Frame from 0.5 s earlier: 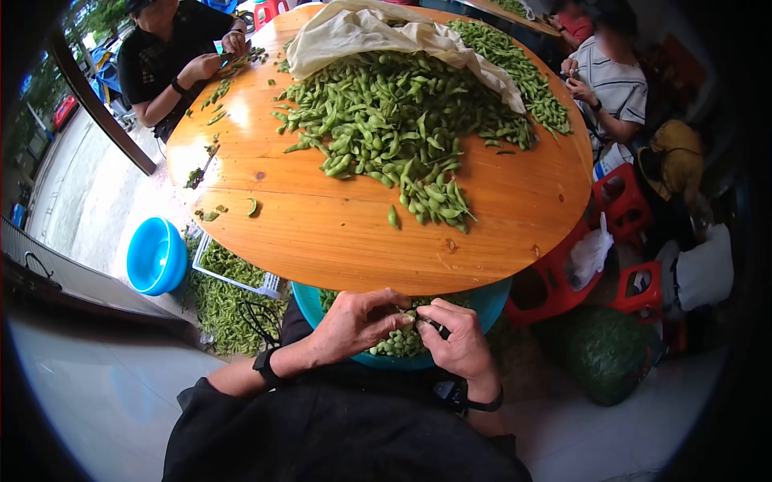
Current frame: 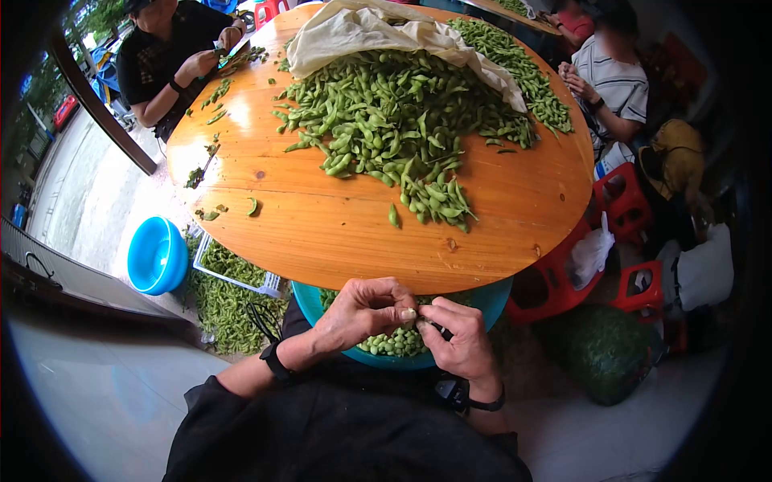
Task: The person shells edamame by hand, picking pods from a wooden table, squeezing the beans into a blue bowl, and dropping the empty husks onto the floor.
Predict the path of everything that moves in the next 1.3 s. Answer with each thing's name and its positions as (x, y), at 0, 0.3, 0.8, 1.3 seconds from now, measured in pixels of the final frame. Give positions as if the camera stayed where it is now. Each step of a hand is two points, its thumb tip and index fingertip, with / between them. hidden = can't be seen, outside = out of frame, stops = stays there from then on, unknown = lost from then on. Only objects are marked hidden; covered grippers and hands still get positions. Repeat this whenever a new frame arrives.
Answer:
green edamame pod: (410, 316) (414, 313) (422, 294) (562, 300)
left hand: (412, 311)/(410, 312) (418, 316)/(415, 314) (415, 292)/(429, 279) (390, 253)/(402, 244)
right hand: (423, 325)/(420, 313) (423, 323)/(419, 313) (437, 299)/(438, 283) (562, 300)/(572, 286)

